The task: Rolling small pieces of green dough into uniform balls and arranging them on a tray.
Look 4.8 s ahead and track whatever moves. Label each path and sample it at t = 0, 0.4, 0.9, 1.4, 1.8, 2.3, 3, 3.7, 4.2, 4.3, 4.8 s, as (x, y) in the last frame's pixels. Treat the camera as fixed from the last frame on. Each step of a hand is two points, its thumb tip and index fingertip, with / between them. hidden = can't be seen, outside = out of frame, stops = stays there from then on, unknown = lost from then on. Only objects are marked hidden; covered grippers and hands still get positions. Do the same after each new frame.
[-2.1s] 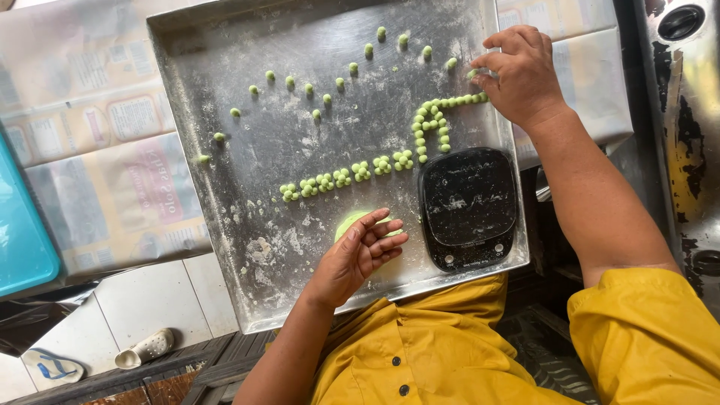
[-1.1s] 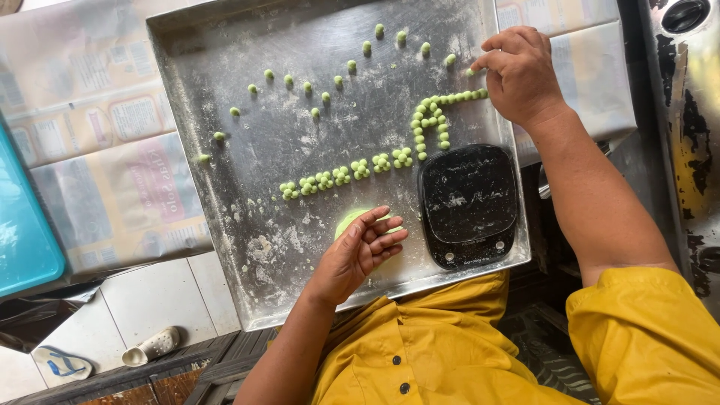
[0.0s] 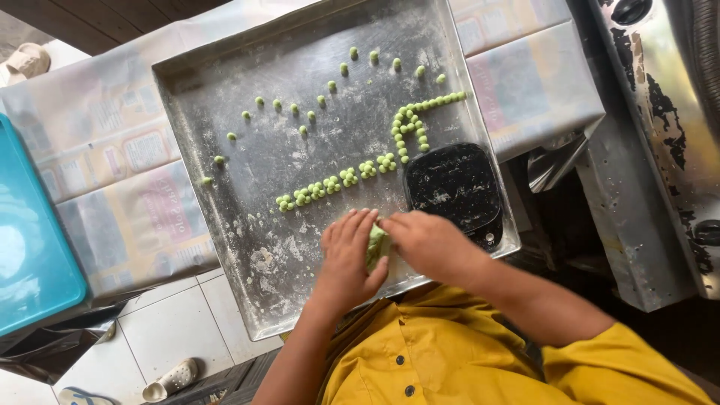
large green dough lump: (375, 241) (366, 231) (374, 232) (374, 249) (356, 236) (361, 245) stops
small green dough ball: hidden hidden (417, 206) (399, 223) (396, 231) (392, 243) (419, 216) (454, 187) (407, 241) (420, 228) (459, 190)
left hand: (385, 260)/(378, 214) (392, 243)/(384, 224) (387, 241)/(381, 223) (399, 239)/(391, 222) (390, 241)/(389, 236) (386, 252)/(387, 248) (374, 250)/(371, 244) (345, 244)/(344, 244) (402, 248)/(400, 239) (400, 246)/(402, 243) (359, 248)/(353, 248)
right hand: (397, 235)/(385, 226) (391, 238)/(387, 233) (417, 212)/(415, 198) (406, 229)/(401, 213) (395, 237)/(395, 225) (394, 254)/(391, 235) (422, 218)/(414, 208) (459, 195)/(454, 178) (408, 246)/(403, 240) (402, 249)/(397, 245) (462, 193)/(461, 189)

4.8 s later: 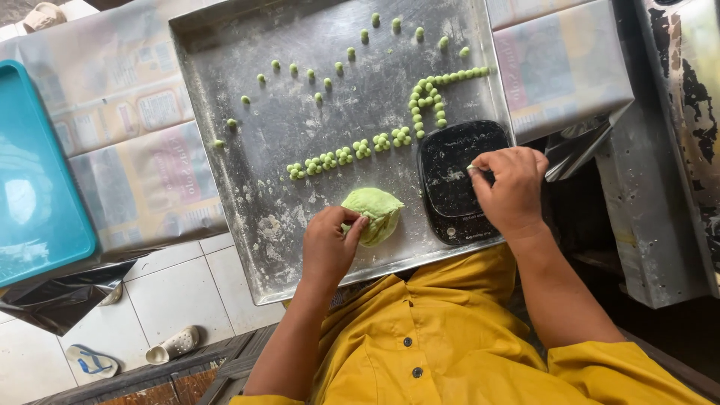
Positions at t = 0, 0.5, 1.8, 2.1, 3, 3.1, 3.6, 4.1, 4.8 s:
small green dough ball: (471, 169) (474, 162) hidden hidden hidden hidden (381, 248) (378, 243) (374, 236)
left hand: (366, 220)/(359, 219) (355, 225)/(351, 221) (294, 225)/(350, 181) (309, 269)/(334, 200) (320, 200)/(375, 173) (308, 204)/(368, 174) (323, 199)/(379, 168) (308, 202)/(362, 165) (310, 185)/(378, 154)
right hand: (475, 170)/(474, 165) (480, 166)/(474, 160) (344, 315)/(328, 220) (351, 243)/(352, 159) (314, 317)/(319, 268) (340, 315)/(314, 237) (432, 269)/(391, 163) (347, 336)/(315, 258) (427, 244)/(376, 146)

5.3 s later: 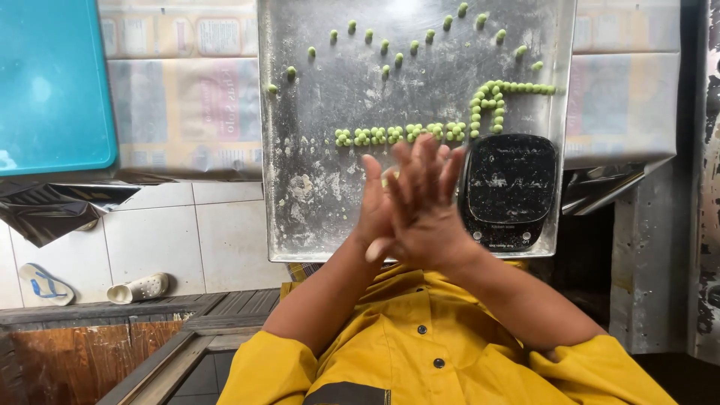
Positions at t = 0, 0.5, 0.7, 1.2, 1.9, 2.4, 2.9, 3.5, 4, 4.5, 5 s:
large green dough lump: (397, 181) (397, 181) (397, 181) (397, 181) (397, 181) (397, 181) (397, 181) (397, 181) (414, 183) (410, 192) (415, 197)
small green dough ball: (408, 214) (404, 209) (406, 210) (444, 193) (512, 118) (548, 79) (546, 80) (548, 78) stops
left hand: (360, 169)/(416, 137) (361, 153)/(445, 141) (363, 154)/(444, 142) (369, 155)/(441, 146) (411, 211)/(447, 199) (405, 208)/(439, 195) (407, 209)/(437, 195) (407, 207)/(435, 194) (415, 205)/(411, 201) (403, 203)/(394, 205) (409, 226)/(411, 176)
right hand: (392, 238)/(419, 140) (463, 189)/(448, 188) (434, 212)/(427, 198) (442, 185)/(441, 179) (554, 77)/(553, 72) (556, 73)/(549, 75) (552, 76)/(552, 77) (569, 68)/(554, 73) (420, 221)/(427, 180) (417, 220)/(421, 185) (433, 196)/(421, 184)

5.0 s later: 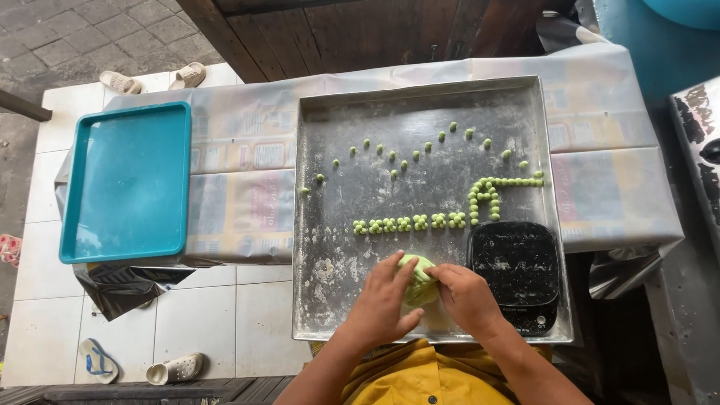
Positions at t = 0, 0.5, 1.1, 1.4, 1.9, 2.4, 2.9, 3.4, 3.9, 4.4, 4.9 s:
large green dough lump: (417, 280) (417, 274) (416, 275) (417, 273) (416, 274) (405, 274) (392, 261) (399, 255) (437, 258) (412, 285) (408, 276)
left hand: (415, 308)/(415, 262) (410, 288)/(418, 267) (411, 285)/(418, 260) (404, 290)/(409, 261) (398, 288)/(404, 268) (383, 274)/(385, 268) (303, 267)/(286, 257) (295, 266)/(289, 259) stops
right hand: (437, 279)/(427, 269) (438, 283)/(427, 267) (432, 295)/(431, 266) (435, 274)/(429, 264) (420, 273)/(421, 261) (406, 300)/(400, 271) (387, 275)/(400, 252) (397, 275)/(391, 250) (440, 257)/(457, 238) (413, 291)/(408, 273) (404, 299)/(398, 268)

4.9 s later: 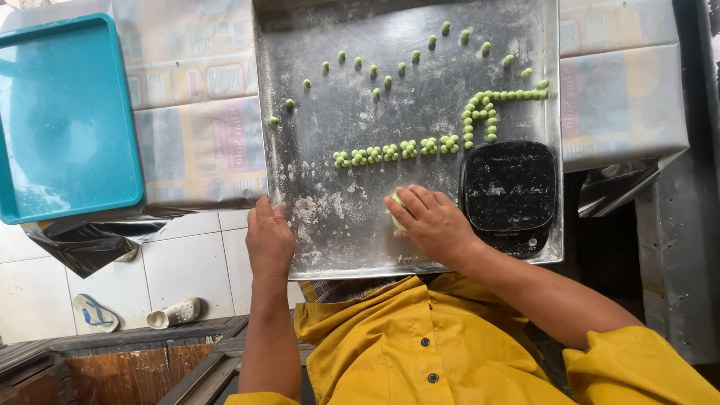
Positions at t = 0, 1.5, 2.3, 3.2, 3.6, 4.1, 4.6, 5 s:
large green dough lump: (399, 210) (410, 225) (407, 236) (392, 216) (401, 203) (401, 219) (402, 199) (409, 209)
left hand: (274, 208)/(268, 200) (425, 260)/(403, 208) (396, 237)/(397, 208) (384, 212)/(378, 176) (399, 210)/(386, 173) (389, 205)/(387, 170) (396, 205)/(384, 167) (372, 200)/(392, 195)
right hand: (395, 234)/(388, 202) (483, 189)/(422, 175) (498, 240)/(459, 146) (413, 225)/(395, 200) (409, 206)/(406, 188) (491, 209)/(471, 146) (418, 195)/(410, 176) (423, 205)/(421, 186)

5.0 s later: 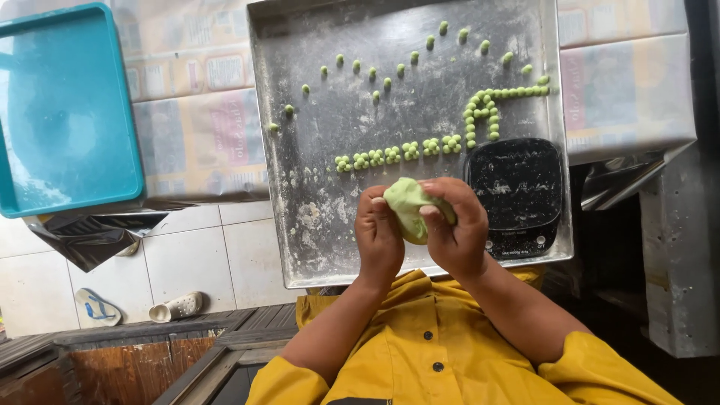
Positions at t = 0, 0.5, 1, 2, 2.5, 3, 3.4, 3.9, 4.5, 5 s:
large green dough lump: (413, 208) (415, 220) (419, 226) (416, 235) (406, 220) (429, 237) (410, 227) (423, 239) (415, 230) (396, 207)
left hand: (375, 200)/(395, 194) (393, 220)/(412, 170) (371, 205)/(396, 207) (386, 248)/(385, 162) (337, 190)/(381, 192) (414, 243)/(428, 175) (348, 191)/(389, 203) (396, 222)/(431, 212) (368, 219)/(400, 155) (348, 186)/(373, 198)
right hand: (428, 205)/(424, 185) (423, 240)/(437, 170) (462, 205)/(435, 200) (454, 222)/(434, 169) (416, 254)/(418, 212) (493, 231)/(474, 137) (430, 266)/(428, 204) (487, 199)/(490, 136) (430, 256)/(448, 164) (482, 238)/(458, 146)

